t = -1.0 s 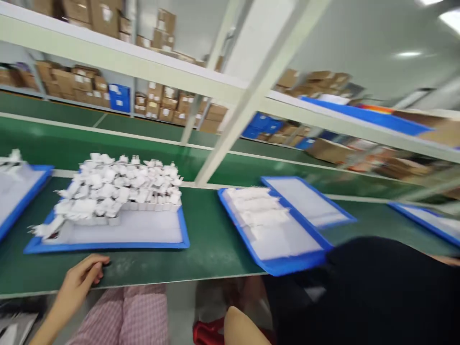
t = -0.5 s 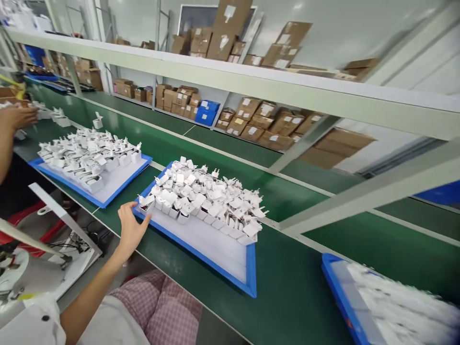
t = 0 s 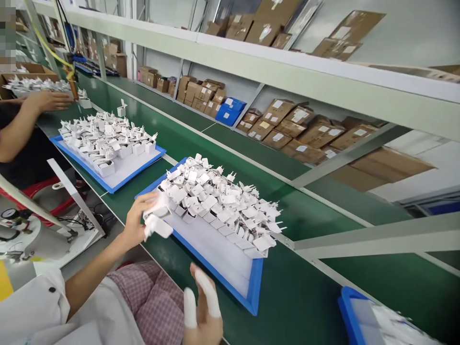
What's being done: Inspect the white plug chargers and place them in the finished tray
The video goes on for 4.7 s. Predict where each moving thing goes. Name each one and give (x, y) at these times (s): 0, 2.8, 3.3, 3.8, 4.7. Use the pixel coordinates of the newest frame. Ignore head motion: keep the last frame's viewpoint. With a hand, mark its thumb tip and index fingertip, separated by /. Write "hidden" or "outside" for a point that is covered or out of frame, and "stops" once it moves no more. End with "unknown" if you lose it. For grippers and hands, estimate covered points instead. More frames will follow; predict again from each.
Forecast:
white plug charger: (157, 217) hidden (167, 248) (163, 243) (164, 244)
left hand: (160, 221)/(157, 205) (175, 239)/(179, 231) (168, 260)/(174, 248) (163, 252)/(175, 241) (165, 239)/(170, 247)

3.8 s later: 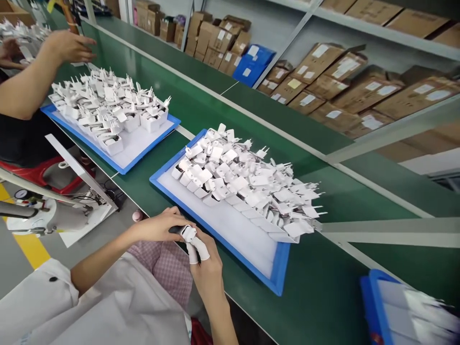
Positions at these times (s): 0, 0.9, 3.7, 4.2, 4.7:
white plug charger: (187, 233) (192, 231) hidden outside outside
left hand: (186, 240)/(198, 228) (191, 230)/(193, 235) unknown
right hand: (191, 244)/(186, 231) (194, 237)/(195, 234) outside outside outside

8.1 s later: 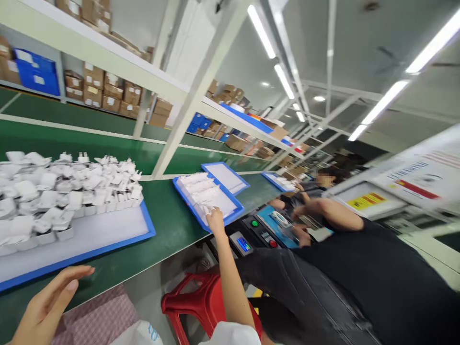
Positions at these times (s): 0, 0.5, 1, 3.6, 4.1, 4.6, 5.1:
white plug charger: (210, 212) (193, 210) (193, 210) hidden hidden hidden hidden
white plug charger: (63, 231) (63, 231) (68, 236) hidden hidden (72, 286) (71, 283)
right hand: (204, 208)/(206, 206) (156, 232)/(157, 230) (59, 235)/(76, 228) unknown

